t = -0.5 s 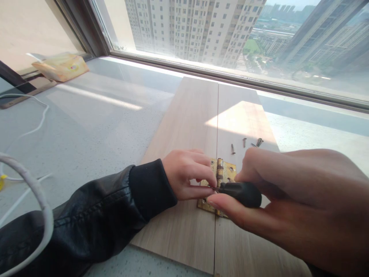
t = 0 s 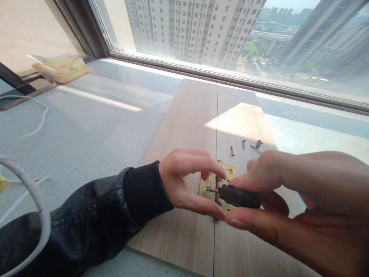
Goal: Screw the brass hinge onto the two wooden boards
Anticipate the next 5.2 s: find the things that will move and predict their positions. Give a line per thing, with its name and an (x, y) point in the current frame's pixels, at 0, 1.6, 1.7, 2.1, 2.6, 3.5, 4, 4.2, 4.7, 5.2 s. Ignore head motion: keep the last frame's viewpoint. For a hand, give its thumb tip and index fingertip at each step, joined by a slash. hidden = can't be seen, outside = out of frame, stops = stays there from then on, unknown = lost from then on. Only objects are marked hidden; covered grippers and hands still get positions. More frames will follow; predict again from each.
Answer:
black-handled screwdriver: hidden (240, 187) (242, 189) (235, 178) (226, 173) hidden hidden (235, 197) (228, 189) (222, 184)
left hand: (232, 220)/(224, 185) (257, 198)/(242, 185) (257, 196)/(249, 183) (261, 188)/(234, 175) (249, 182)/(248, 157) (248, 191)/(249, 205) (260, 164)/(244, 213) (307, 217)/(246, 226) (269, 198)/(255, 229) (275, 183)/(237, 205)

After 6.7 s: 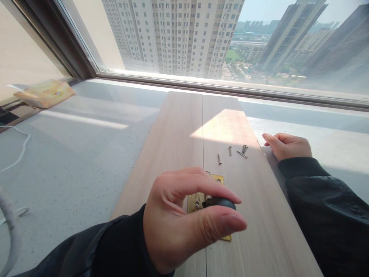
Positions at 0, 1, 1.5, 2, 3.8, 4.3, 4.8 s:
black-handled screwdriver: (217, 205) (202, 238) (197, 249) (188, 210) hidden hidden (197, 229)
left hand: (263, 222)/(246, 208) (220, 254)/(194, 268) (188, 267)/outside (197, 213)/(196, 204) unknown

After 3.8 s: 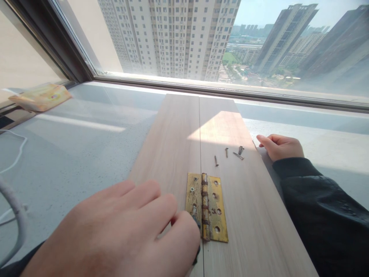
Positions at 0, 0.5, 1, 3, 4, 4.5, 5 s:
black-handled screwdriver: hidden hidden (192, 231) (181, 223) (181, 223) (182, 227) (184, 231)

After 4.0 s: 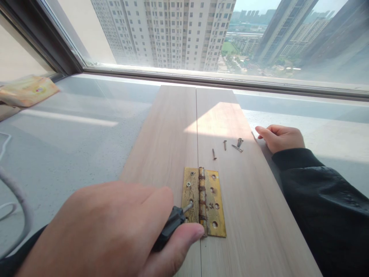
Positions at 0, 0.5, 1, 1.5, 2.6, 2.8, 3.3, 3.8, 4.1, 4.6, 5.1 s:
black-handled screwdriver: (174, 222) (175, 226) (177, 231) hidden (179, 238) (177, 232) (181, 217) (170, 215) (171, 218) (172, 223) (179, 234)
left hand: (179, 217)/(152, 241) (169, 220)/(162, 240) (182, 226)/(146, 247) (170, 216)/(166, 231) (183, 226)/(178, 213) (194, 232)/(176, 215) (173, 214)/(165, 223) (183, 215)/(141, 237) (179, 215)/(177, 218) (183, 221)/(140, 244) (189, 232)/(158, 241)

